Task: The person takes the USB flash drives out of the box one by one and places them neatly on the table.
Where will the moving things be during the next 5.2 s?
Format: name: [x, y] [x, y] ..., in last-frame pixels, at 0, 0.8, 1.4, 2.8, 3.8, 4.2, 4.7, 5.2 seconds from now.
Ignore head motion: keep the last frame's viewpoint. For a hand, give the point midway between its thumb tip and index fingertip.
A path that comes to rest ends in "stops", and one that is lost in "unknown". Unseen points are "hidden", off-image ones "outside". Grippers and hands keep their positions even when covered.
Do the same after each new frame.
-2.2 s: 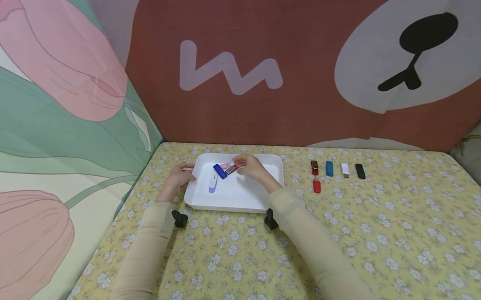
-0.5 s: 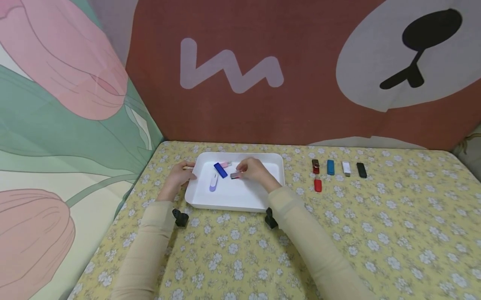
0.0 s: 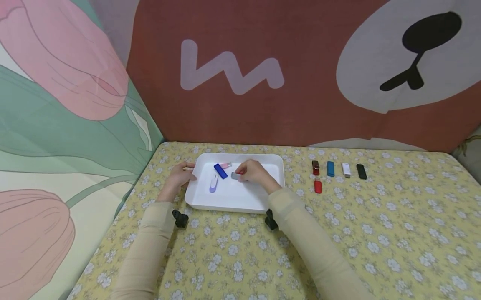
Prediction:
red and silver swivel USB drive: [238, 176] [249, 165] [270, 161] [311, 170] [333, 174] [336, 178] [335, 184] [333, 186]
right hand: [239, 177] [249, 161] [270, 157] [311, 163] [334, 168] [336, 172] [336, 178] [334, 181]

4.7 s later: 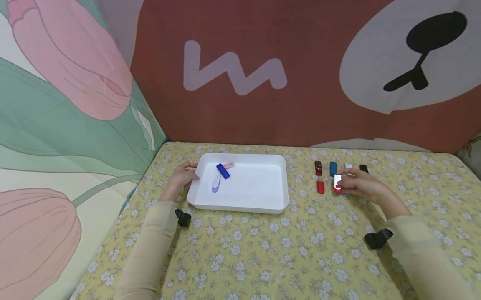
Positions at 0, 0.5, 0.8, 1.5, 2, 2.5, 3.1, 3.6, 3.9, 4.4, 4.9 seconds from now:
right hand: [339, 178] [337, 181] [337, 181] [337, 182] [338, 182] [338, 182] [339, 182] [334, 169] [321, 166] [293, 167] [262, 172]

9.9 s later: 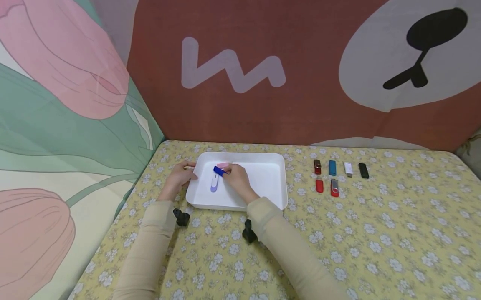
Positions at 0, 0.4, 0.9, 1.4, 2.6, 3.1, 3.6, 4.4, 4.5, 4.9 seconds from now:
dark blue USB drive: [219, 171] [224, 162] [227, 163] [231, 166] [253, 170] [262, 171] [273, 172] [299, 170] [300, 169] [310, 169]
right hand: [225, 173] [228, 166] [230, 166] [234, 163] [256, 165] [264, 166] [274, 166] [301, 163] [301, 162] [312, 162]

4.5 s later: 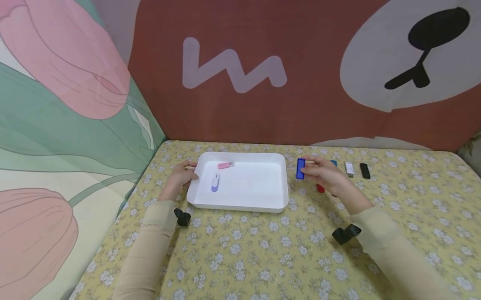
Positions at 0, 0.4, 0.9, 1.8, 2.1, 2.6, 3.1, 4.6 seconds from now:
dark blue USB drive: [301, 169] [311, 169] [331, 171] [351, 180] [354, 184] [355, 186] stops
right hand: [302, 162] [313, 162] [333, 165] [352, 174] [355, 177] [356, 180] [357, 183] [359, 186]

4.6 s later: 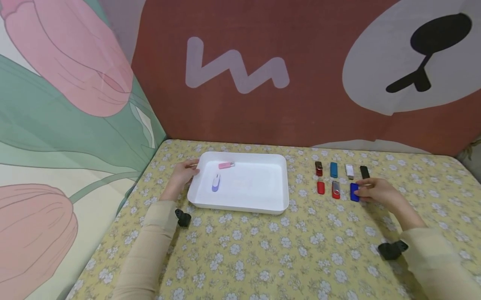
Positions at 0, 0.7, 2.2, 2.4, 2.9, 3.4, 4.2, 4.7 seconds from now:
right hand: [359, 188] [357, 176] [252, 179] [244, 181] [230, 181] [224, 178] [222, 178] [220, 179]

